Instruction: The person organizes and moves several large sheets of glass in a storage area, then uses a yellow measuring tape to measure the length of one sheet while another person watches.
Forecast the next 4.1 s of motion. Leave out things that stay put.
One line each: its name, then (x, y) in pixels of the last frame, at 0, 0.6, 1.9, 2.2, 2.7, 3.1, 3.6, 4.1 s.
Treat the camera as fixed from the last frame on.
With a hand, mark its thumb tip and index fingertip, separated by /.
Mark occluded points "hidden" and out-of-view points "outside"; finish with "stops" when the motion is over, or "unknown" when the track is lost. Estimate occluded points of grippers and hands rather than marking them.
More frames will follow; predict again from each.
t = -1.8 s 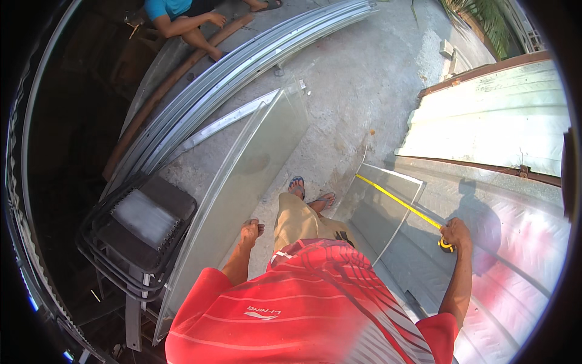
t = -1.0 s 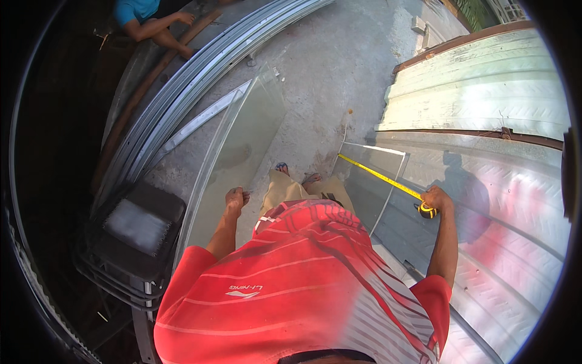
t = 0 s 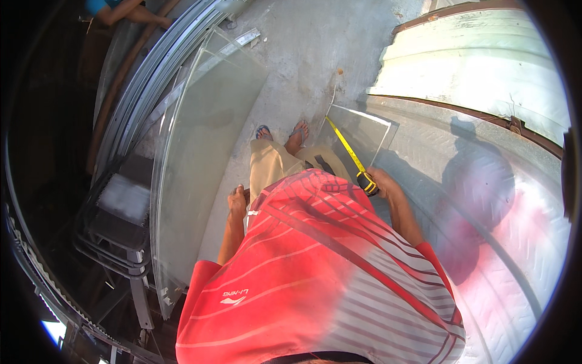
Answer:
yellow measuring tape: (367, 183) (369, 159) (324, 156) (315, 154) (309, 146) (277, 167) (293, 179) (271, 160)
left hand: (242, 185)/(244, 187) (243, 157)/(244, 159) (330, 147)/(324, 152) (321, 144)/(314, 148) (313, 134)/(307, 141) (280, 151)/(281, 159) (292, 160)/(286, 169) (259, 144)/(269, 147)
right hand: (364, 176)/(363, 184) (365, 148)/(367, 154) (368, 126)/(372, 125) (368, 125)/(372, 125) (367, 125)/(371, 125) (368, 126)/(373, 125) (371, 125)/(374, 121) (373, 127)/(374, 119)

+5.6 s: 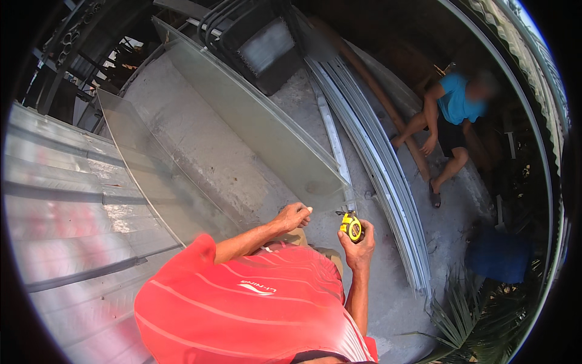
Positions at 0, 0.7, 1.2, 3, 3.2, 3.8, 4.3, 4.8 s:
yellow measuring tape: (352, 227) (286, 177) (254, 177) (186, 83) (177, 72) (162, 56) (166, 43) (164, 53)
left hand: (309, 208)/(306, 213) (241, 252)/(240, 257) (210, 215)/(214, 218) unknown
right hand: (340, 231)/(358, 220) (282, 191)/(292, 172) (249, 188)/(261, 174) (180, 86)/(193, 83) (171, 75)/(184, 73) (156, 57)/(167, 58) (160, 43)/(170, 46) (159, 51)/(165, 58)

